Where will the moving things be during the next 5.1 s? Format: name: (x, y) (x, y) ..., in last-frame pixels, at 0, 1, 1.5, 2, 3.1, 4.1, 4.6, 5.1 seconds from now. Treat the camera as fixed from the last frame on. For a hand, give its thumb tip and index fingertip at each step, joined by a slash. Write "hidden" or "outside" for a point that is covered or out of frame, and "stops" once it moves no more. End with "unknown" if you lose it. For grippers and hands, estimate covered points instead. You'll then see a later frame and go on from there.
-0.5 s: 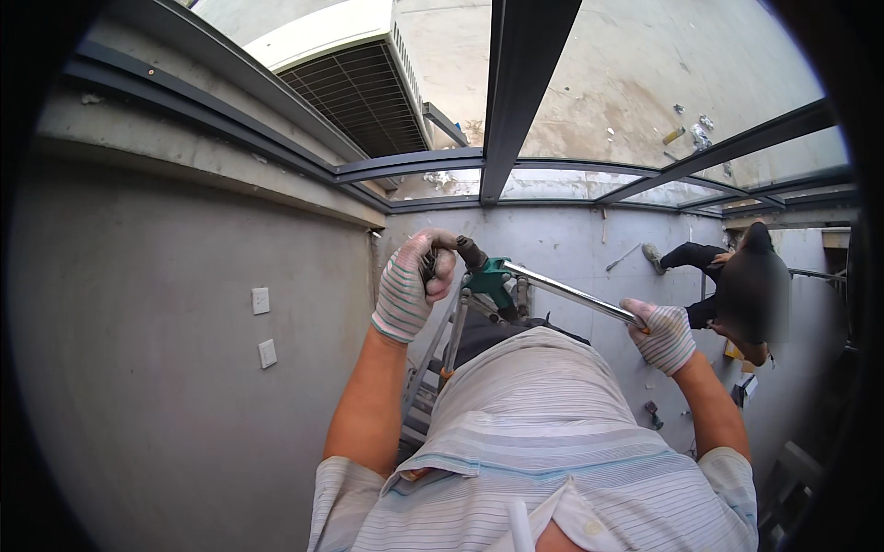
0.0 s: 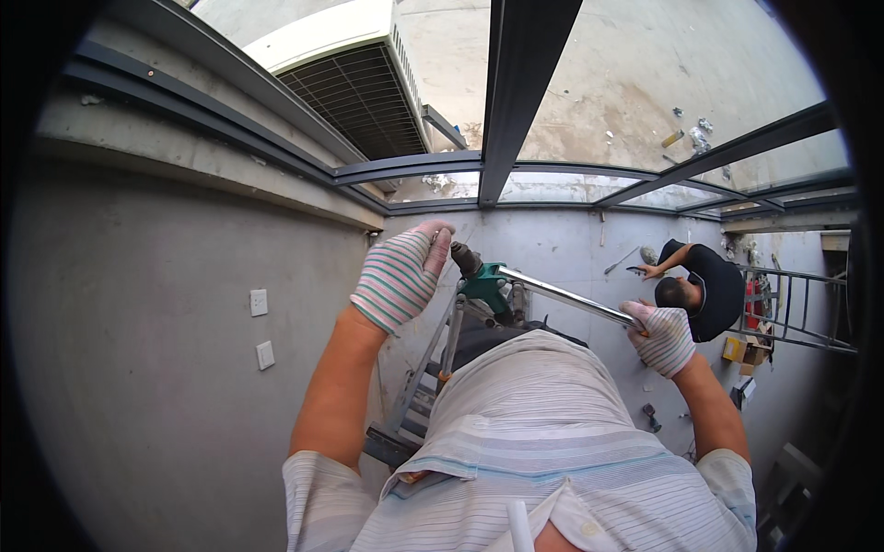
long-handled rivet gun with green head: (485, 284) (480, 288) (483, 287) (481, 289) (504, 288) (491, 286) (493, 272) (531, 184)
left hand: (446, 236)/(445, 229) (417, 240)/(419, 227) (437, 248)/(439, 240) (437, 248)/(458, 209) (478, 238)/(483, 244) (466, 232)/(448, 255) (470, 219)/(455, 257) (382, 295)/(397, 309)
right hand: (633, 327)/(625, 311) (638, 322)/(629, 304) (637, 326)/(632, 316) (638, 331)/(633, 318) (681, 311)/(684, 293) (671, 291)/(693, 297) (664, 283)/(685, 290) (665, 280)/(679, 289)

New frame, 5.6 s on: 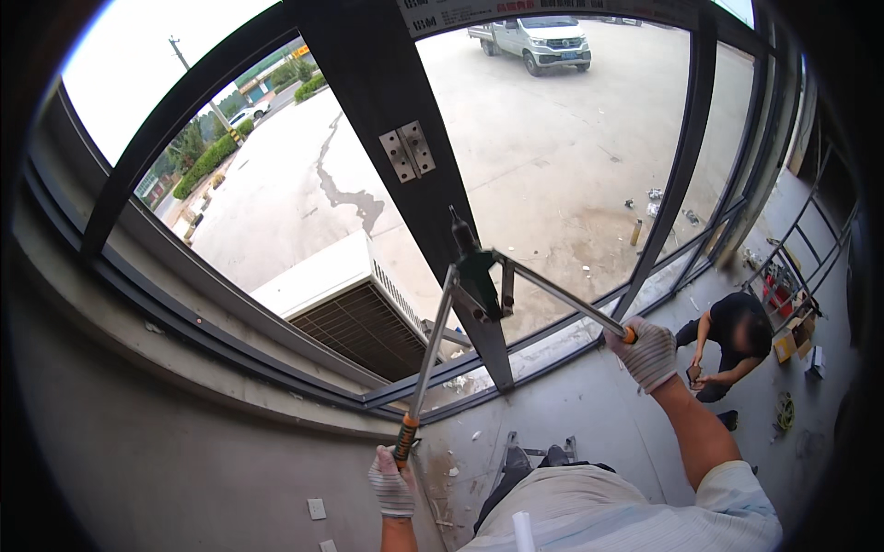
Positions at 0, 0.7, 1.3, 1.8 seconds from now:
long-handled rivet gun with green head: (475, 273) (423, 124) (415, 71) (413, 64)
left hand: (378, 449)/(400, 454) (302, 382)/(333, 393) (277, 333)/(303, 354) (269, 335)/(301, 355)
right hand: (606, 333)/(628, 342) (598, 217)/(616, 233) (595, 166)/(615, 193) (596, 152)/(618, 183)

